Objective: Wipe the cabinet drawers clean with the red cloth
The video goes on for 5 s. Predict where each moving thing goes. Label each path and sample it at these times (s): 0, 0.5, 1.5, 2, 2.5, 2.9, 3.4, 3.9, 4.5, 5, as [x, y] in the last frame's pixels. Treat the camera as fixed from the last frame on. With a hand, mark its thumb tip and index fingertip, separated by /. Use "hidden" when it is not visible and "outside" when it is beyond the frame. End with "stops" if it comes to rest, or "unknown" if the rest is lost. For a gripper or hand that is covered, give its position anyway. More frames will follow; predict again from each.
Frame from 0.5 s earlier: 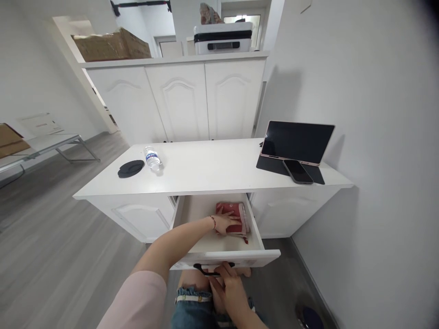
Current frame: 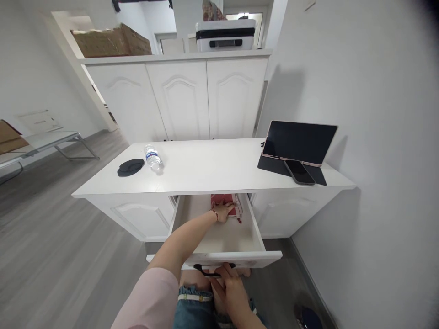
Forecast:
red patterned cloth: [226, 205] [205, 204] [204, 233] [231, 234] [224, 214] [210, 209] [134, 239] [166, 238] [215, 229] [251, 236]
white drawer with black handle: hidden [215, 264] [214, 266] [214, 266] [213, 267] [213, 267] [212, 255] [211, 241] stops
left hand: [225, 220]/[237, 205] [205, 212]/[214, 205] [197, 251]/[216, 241] [224, 249]/[242, 245] [220, 225]/[231, 218] [207, 211]/[211, 207] [125, 247]/[126, 236] [185, 242]/[166, 231] [226, 246]/[225, 224] [257, 253]/[266, 238]

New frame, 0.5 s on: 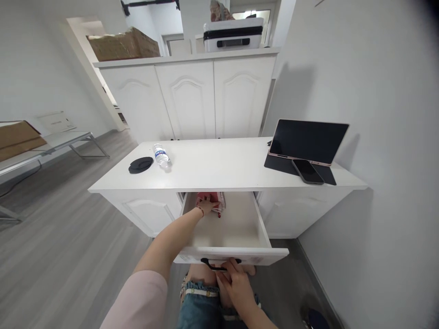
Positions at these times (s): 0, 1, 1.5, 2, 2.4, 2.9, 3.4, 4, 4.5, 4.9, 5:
red patterned cloth: [211, 201] [211, 229] [237, 231] [230, 212] [216, 206] [146, 231] [175, 231] [221, 226] [257, 233] [236, 246] [235, 247]
white drawer with black handle: [222, 258] [221, 260] [221, 260] [220, 260] [220, 261] [219, 249] [218, 236] stops
left hand: [211, 209]/[220, 202] [203, 246]/[222, 237] [230, 245]/[248, 242] [225, 222]/[237, 216] [214, 208]/[217, 204] [138, 238]/[139, 227] [193, 237]/[175, 225] [232, 242]/[231, 220] [263, 250]/[272, 236] unknown

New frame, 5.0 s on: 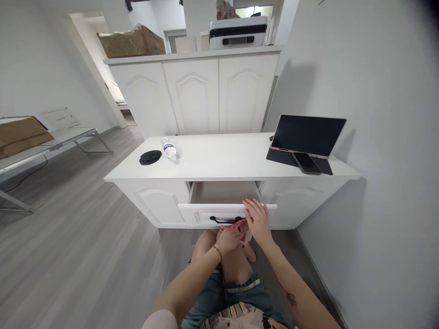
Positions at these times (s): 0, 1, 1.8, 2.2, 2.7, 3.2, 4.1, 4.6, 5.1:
red patterned cloth: [239, 229] [211, 219] [218, 216] [191, 212] [183, 216] [185, 229] [159, 266] [159, 263] hidden
white drawer with black handle: [226, 216] [226, 216] [226, 216] [226, 216] [226, 216] [226, 216] [224, 201] [224, 191] [223, 193]
left hand: [238, 234]/[248, 227] [211, 229]/[220, 217] [220, 226]/[230, 215] [194, 224]/[200, 210] [184, 228]/[188, 212] [186, 240]/[189, 226] [155, 266]/[154, 257] [155, 264]/[152, 255] unknown
right hand: [246, 210]/[242, 202] [247, 211]/[246, 199] [253, 206]/[251, 195] [252, 206]/[250, 196] [251, 207]/[249, 198] [250, 208]/[248, 198] [224, 208]/[221, 207] [223, 195]/[221, 194] [232, 249]/[228, 238]

